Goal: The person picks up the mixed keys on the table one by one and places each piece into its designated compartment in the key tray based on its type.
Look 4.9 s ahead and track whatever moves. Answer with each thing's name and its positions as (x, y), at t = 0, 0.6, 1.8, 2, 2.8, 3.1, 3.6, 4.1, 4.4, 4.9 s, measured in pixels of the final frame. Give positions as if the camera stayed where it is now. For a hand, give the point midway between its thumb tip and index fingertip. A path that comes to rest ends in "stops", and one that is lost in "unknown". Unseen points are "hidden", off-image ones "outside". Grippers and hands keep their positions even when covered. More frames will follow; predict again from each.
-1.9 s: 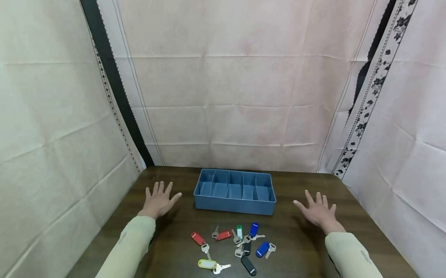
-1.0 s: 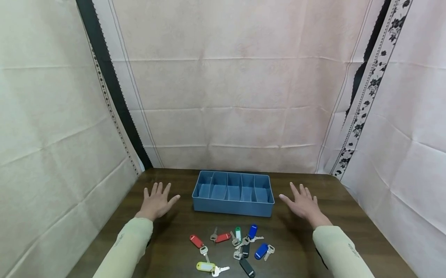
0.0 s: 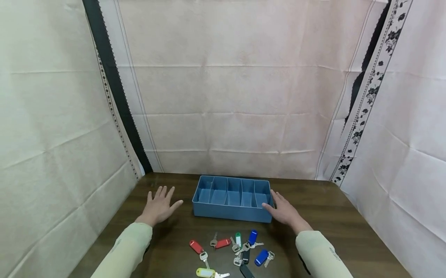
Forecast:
key with red tag: (199, 249) (199, 249) (199, 249) (199, 249) (198, 248) (199, 248) (198, 249) (201, 249) (201, 239) (198, 216)

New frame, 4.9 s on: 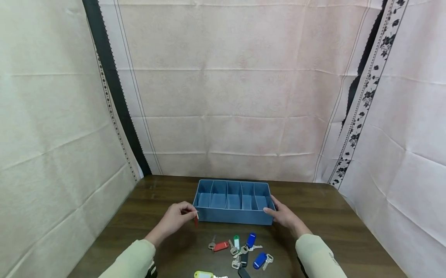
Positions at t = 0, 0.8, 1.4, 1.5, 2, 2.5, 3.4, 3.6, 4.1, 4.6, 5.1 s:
key with red tag: (197, 219) (197, 191) (201, 185) (201, 185) (201, 187) (204, 205) stops
left hand: (195, 213) (196, 184) (200, 178) (200, 178) (200, 180) (200, 182) (202, 181) (202, 181) (205, 181) (208, 185) (209, 192)

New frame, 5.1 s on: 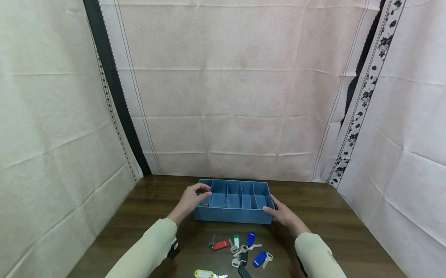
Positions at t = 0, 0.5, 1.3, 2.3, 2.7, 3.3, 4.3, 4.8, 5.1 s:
key with red tag: (219, 246) (219, 246) (219, 246) (219, 246) (220, 245) (217, 243) (211, 227) (208, 211) (206, 203)
left hand: (209, 191) (210, 202) (212, 234) (213, 249) (212, 249) (212, 247) (209, 223) (206, 206) (203, 196)

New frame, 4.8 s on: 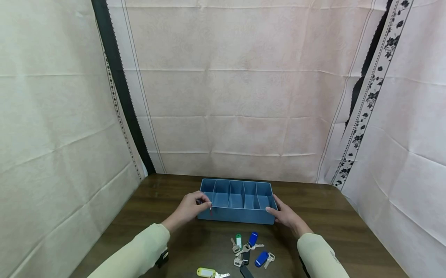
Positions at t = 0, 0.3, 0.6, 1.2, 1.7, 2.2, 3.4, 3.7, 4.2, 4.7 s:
key with red tag: (210, 210) (209, 202) (208, 195) (206, 184) (207, 183) (205, 195) (204, 205) stops
left hand: (209, 205) (206, 195) (205, 187) (204, 176) (205, 176) (205, 178) (208, 187) (214, 196) (216, 221) (217, 249)

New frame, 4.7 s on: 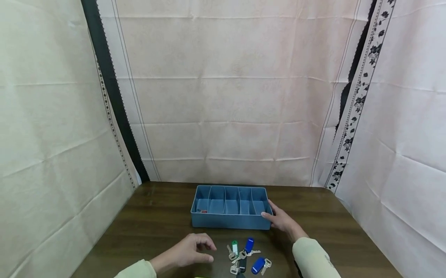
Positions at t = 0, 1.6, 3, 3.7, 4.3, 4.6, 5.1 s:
key with yellow tag: hidden hidden (208, 277) hidden hidden (206, 275) (209, 253)
left hand: (213, 255) outside outside outside outside (209, 270) (209, 246)

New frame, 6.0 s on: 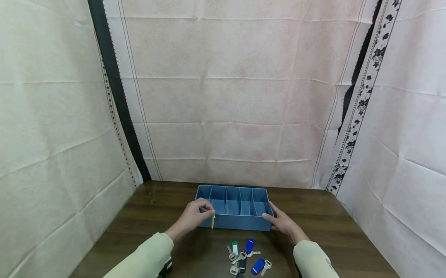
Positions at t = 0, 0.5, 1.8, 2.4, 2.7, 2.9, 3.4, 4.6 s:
key with yellow tag: (213, 220) (214, 204) (216, 192) (214, 206) stops
left hand: (213, 212) (214, 197) (216, 184) (210, 187) (205, 189) (203, 193) (202, 200) (201, 202)

